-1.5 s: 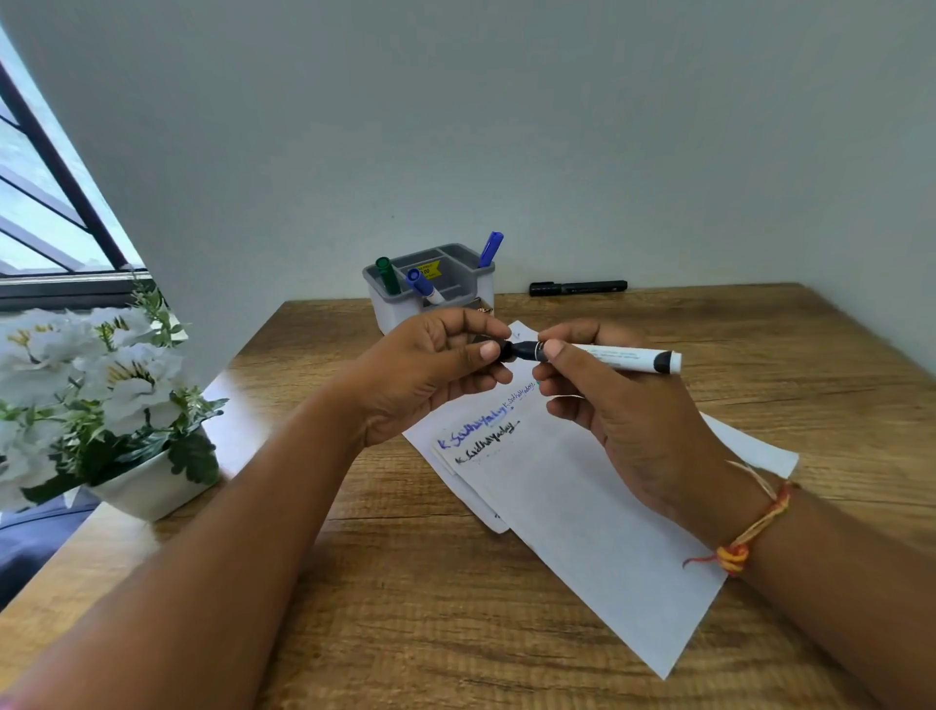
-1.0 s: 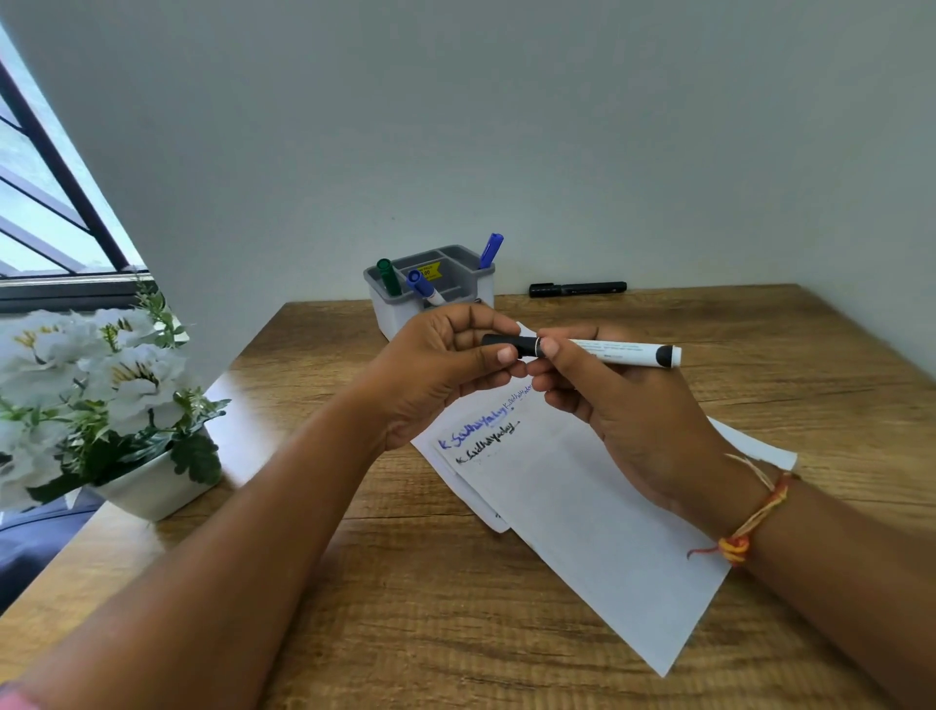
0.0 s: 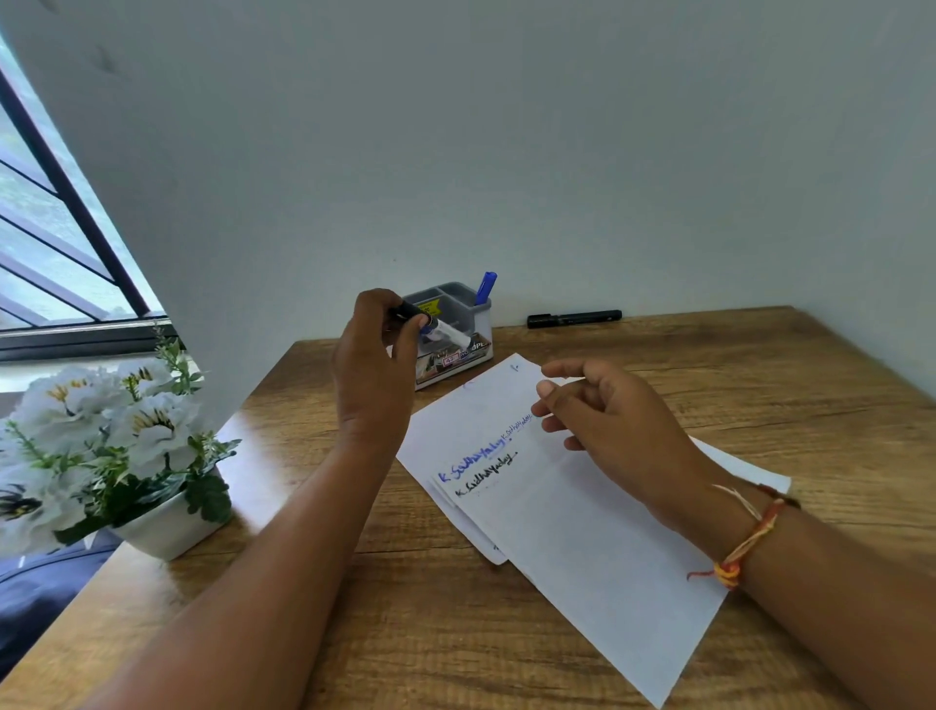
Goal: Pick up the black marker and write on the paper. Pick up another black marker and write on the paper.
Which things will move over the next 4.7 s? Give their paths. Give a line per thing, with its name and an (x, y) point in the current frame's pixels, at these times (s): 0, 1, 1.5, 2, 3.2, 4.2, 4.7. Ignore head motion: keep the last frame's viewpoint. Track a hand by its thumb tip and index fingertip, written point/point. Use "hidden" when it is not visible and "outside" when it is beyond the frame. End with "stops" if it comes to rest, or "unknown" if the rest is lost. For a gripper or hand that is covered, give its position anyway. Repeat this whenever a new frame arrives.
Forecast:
all-black marker: (575, 318) (575, 318) (575, 318) (563, 320) (556, 386) (569, 380) (576, 317)
black marker cap: (543, 321) (543, 321) (543, 321) (539, 320) (521, 376) (494, 349) (456, 370)
left hand: (420, 316)/(401, 306) (431, 333)/(425, 317) (493, 372)/(492, 369) (490, 372)/(490, 369) (533, 380)/(531, 366) (497, 351)/(496, 350) (476, 376)/(479, 368)
right hand: (545, 383)/(542, 366) (534, 401)/(532, 382) (547, 365)/(558, 339) (562, 335)/(567, 314) (539, 393)/(535, 381) (572, 377)/(563, 363) (584, 362)/(562, 363)

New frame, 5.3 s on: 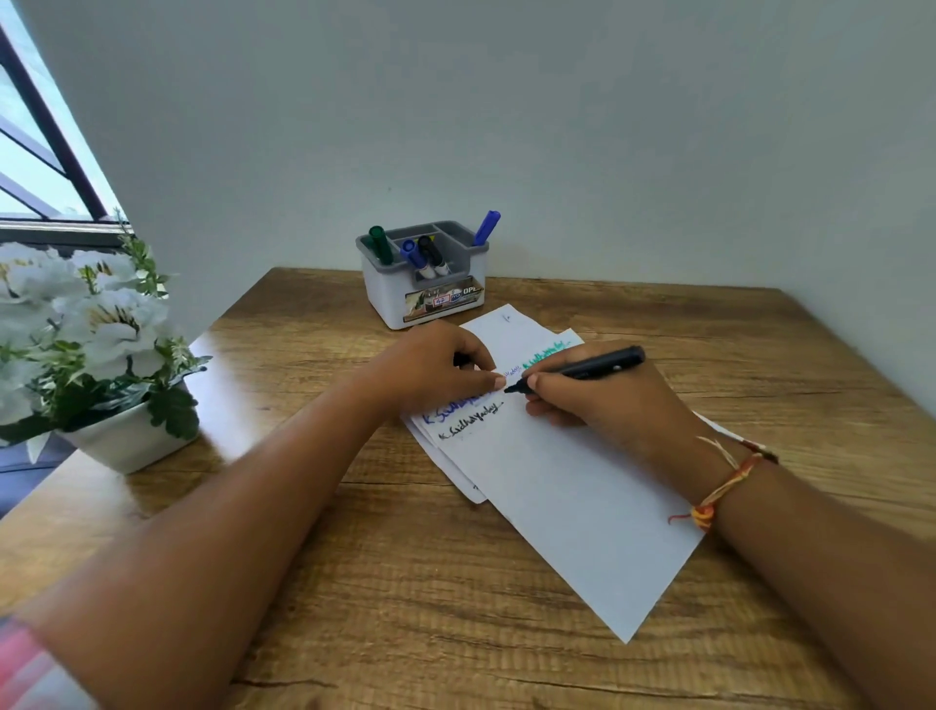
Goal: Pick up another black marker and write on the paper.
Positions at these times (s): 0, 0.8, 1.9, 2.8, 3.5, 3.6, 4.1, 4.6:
right hand: (533, 378)/(524, 376) (528, 392)/(526, 395) (534, 382)/(538, 392) (535, 385)/(539, 392) (539, 382)/(539, 384) (541, 384)/(543, 388) stops

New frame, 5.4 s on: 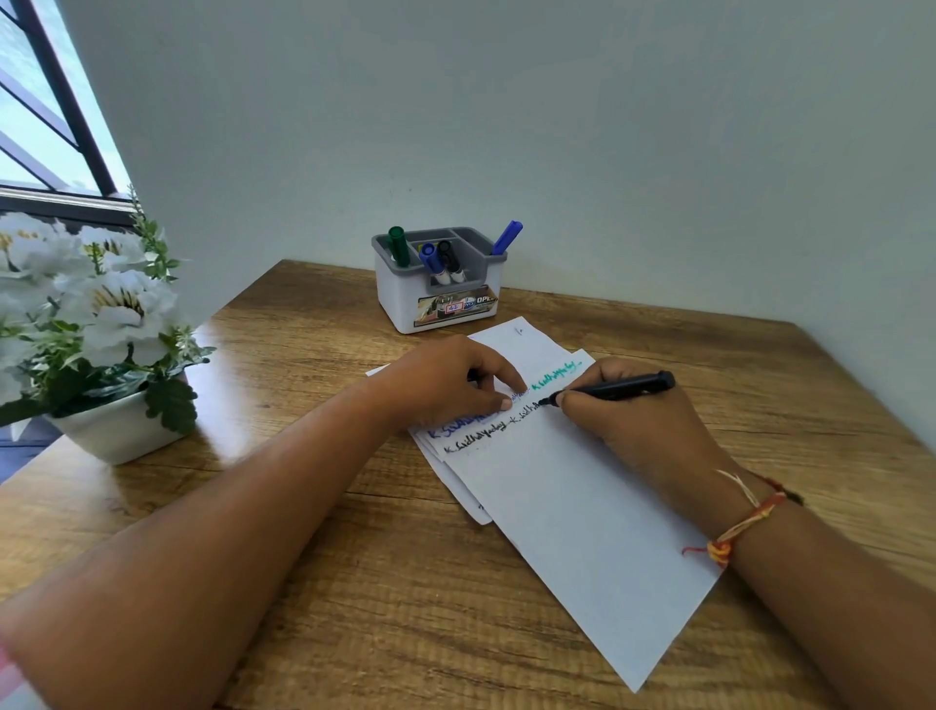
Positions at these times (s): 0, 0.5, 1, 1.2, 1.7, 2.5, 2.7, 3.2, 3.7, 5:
all-black marker: (610, 389) (613, 387) (617, 386) (618, 385) (621, 383) (639, 371) (649, 349) (639, 339) (612, 353) (620, 341)
black marker cap: (474, 375) (473, 375) (474, 375) (474, 374) (474, 375) (474, 369) (471, 326) (510, 335) (532, 353) (548, 354)
left hand: (514, 397)/(529, 383) (513, 397)/(529, 380) (513, 398)/(527, 380) (513, 398)/(527, 379) (514, 398)/(528, 381) (510, 397)/(520, 363) (492, 341)/(495, 306) (529, 358)/(519, 297) (543, 376)/(543, 308) (558, 369)/(564, 358)
right hand: (560, 397)/(560, 395) (565, 399)/(565, 394) (565, 393)/(568, 395) (569, 392)/(571, 392) (573, 389)/(574, 391) (587, 364)/(587, 364) (614, 333)/(599, 329) (615, 327)/(598, 325) (593, 346)/(579, 343) (595, 351)/(589, 343)

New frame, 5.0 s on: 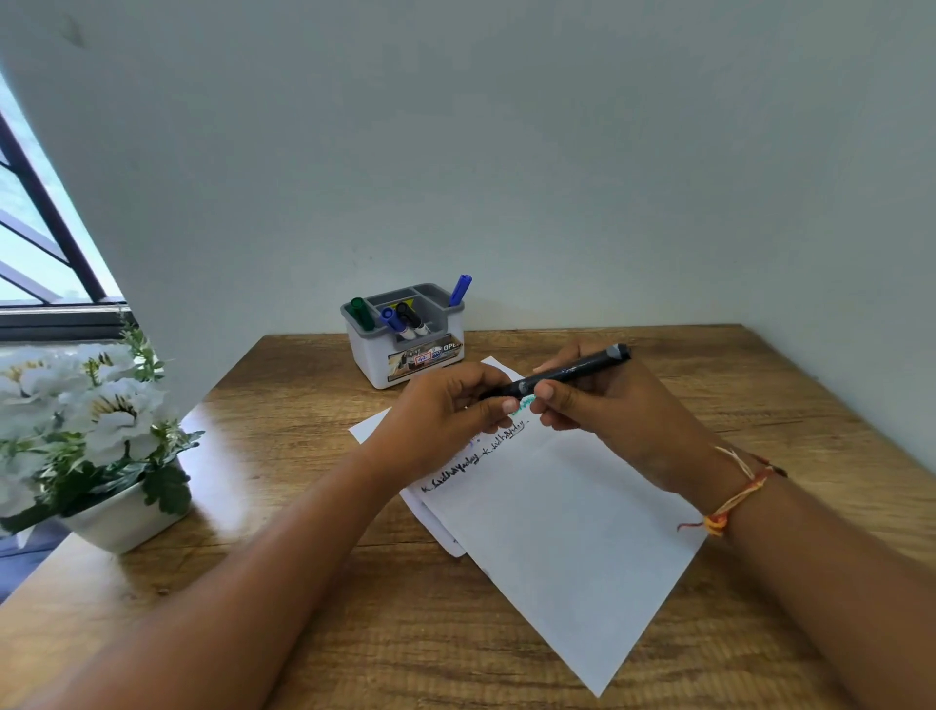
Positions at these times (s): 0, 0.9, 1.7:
all-black marker: (560, 372) (504, 274) (445, 283)
black marker cap: (500, 392) (466, 301) hidden
left hand: (512, 405)/(517, 393) (456, 373)/(437, 341) (450, 367)/(430, 336)
right hand: (536, 385)/(533, 378) (508, 266)/(540, 231) (452, 258)/(457, 257)

